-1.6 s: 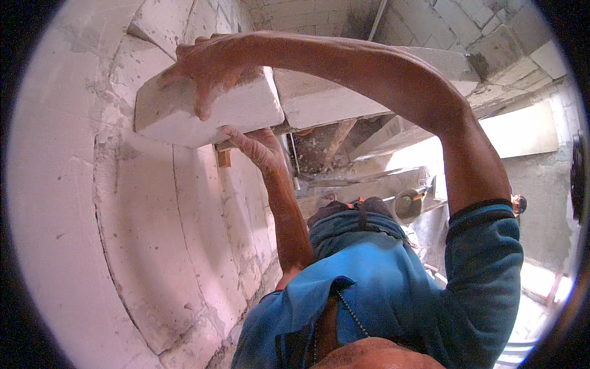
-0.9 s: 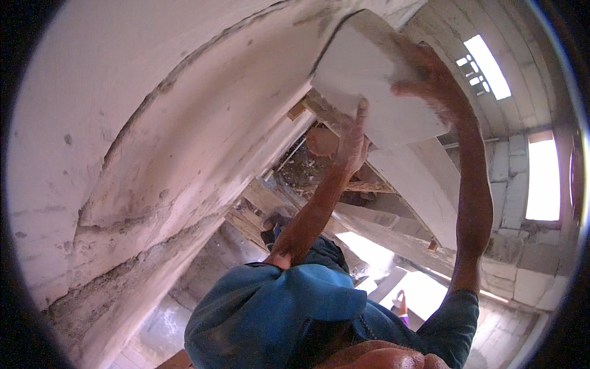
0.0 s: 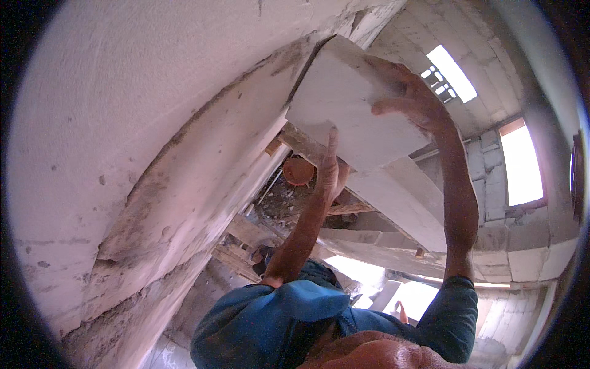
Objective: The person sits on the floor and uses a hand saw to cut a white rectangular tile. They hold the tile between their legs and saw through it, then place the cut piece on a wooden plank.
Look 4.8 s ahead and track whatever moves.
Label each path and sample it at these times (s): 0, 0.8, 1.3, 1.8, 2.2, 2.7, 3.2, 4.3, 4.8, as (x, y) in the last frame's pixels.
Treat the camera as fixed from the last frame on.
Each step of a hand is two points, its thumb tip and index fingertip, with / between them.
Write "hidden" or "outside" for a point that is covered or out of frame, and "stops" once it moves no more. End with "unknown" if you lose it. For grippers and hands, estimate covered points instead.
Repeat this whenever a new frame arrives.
white rectangular block: (355, 106) (437, 250) (347, 287) (303, 252) (299, 249) (304, 259) (303, 260) (302, 255) (300, 255)
hand saw with orange handle: hidden hidden (331, 296) (293, 272) (290, 274) (292, 302) (302, 293) (314, 281) (313, 282)
left hand: (333, 136)/(336, 126) (388, 271)/(404, 233) (337, 292)/(361, 269) (296, 254)/(312, 238) (292, 252)/(306, 235) (293, 257)/(312, 256) (295, 264)/(314, 257) (295, 259)/(316, 252) (294, 257)/(313, 250)
right hand: (378, 119)/(369, 63) (440, 301)/(460, 279) (314, 304)/(311, 299) (287, 260)/(286, 264) (286, 263)/(288, 271) (274, 301)/(270, 302) (281, 305)/(279, 308) (297, 286)/(295, 291) (296, 287)/(294, 290)

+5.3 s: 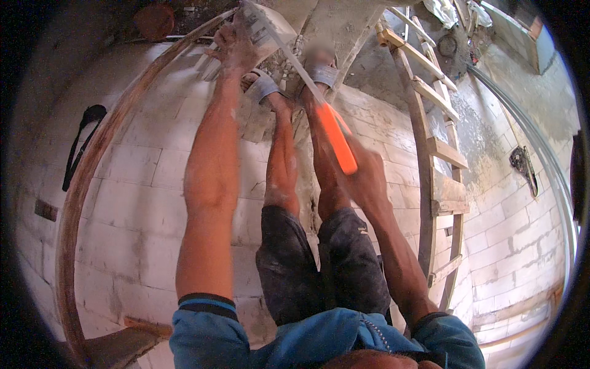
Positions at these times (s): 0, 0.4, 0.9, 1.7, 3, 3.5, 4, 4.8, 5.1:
hand saw with orange handle: (312, 89) (323, 92) (297, 56) (310, 59) (295, 49) (295, 50) (305, 73) (301, 54) (307, 54)
right hand: (325, 143)/(336, 134) (331, 148)/(339, 134) (318, 124)/(320, 105) (327, 124)/(335, 114) (315, 119)/(320, 103) (312, 115)/(312, 97) (323, 140)/(327, 125) (322, 114)/(324, 98) (331, 117)/(331, 99)

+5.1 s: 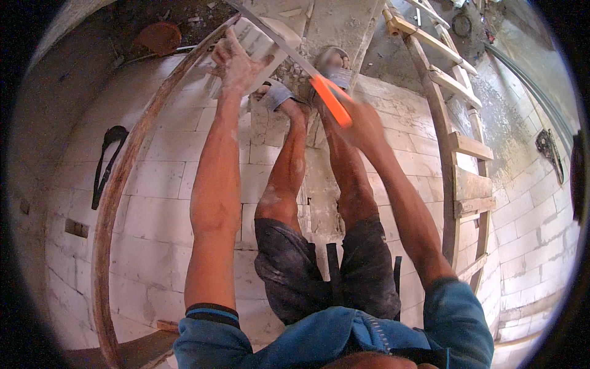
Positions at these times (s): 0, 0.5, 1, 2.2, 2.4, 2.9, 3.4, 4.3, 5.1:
white rectangular block: (256, 51) (257, 51) (257, 54) (258, 52) (245, 57) (248, 57) (246, 56) (252, 58) (257, 57)
hand saw with orange handle: (302, 65) (301, 56) (304, 63) (307, 59) (307, 79) (334, 100) (331, 102) (324, 92) (310, 69)
left hand: (269, 61)/(224, 29) (271, 61)/(225, 29) (267, 57)/(220, 25) (265, 60)/(223, 28) (260, 62)/(218, 33) (256, 62)/(211, 32) (254, 61)/(212, 29) (254, 59)/(215, 26) (258, 57)/(218, 21)
right hand: (339, 125)/(337, 106) (332, 109)/(334, 96) (333, 119)/(332, 99) (342, 116)/(341, 95) (338, 128)/(337, 107) (357, 145)/(355, 127) (353, 148)/(354, 131) (359, 148)/(364, 145) (345, 120)/(347, 117)

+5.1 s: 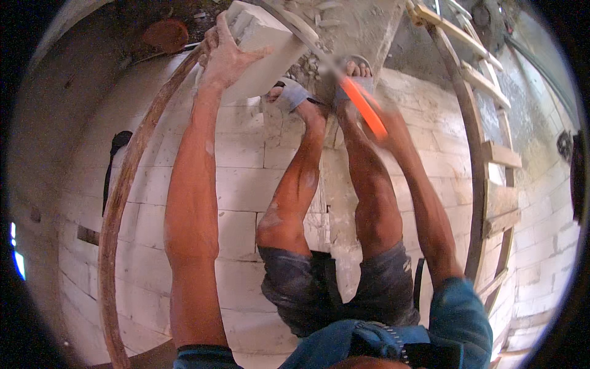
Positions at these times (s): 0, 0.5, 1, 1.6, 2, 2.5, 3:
white rectangular block: (263, 51) (253, 56) (246, 54) (250, 60) (238, 56) stops
hand saw with orange handle: (328, 63) (345, 72) (341, 81) (347, 83) (324, 62) (317, 45) (321, 54)
left hand: (265, 51)/(213, 12) (257, 50)/(203, 17) (250, 51)/(204, 17) (252, 51)/(211, 18) (240, 41)/(218, 15) (230, 33)/(220, 15) (221, 37)/(212, 22)
right hand: (371, 126)/(373, 121) (377, 126)/(383, 121) (374, 130)/(370, 109) (391, 139)/(394, 134) (361, 115)/(365, 110) (349, 91)/(352, 84) (357, 105)/(357, 96)

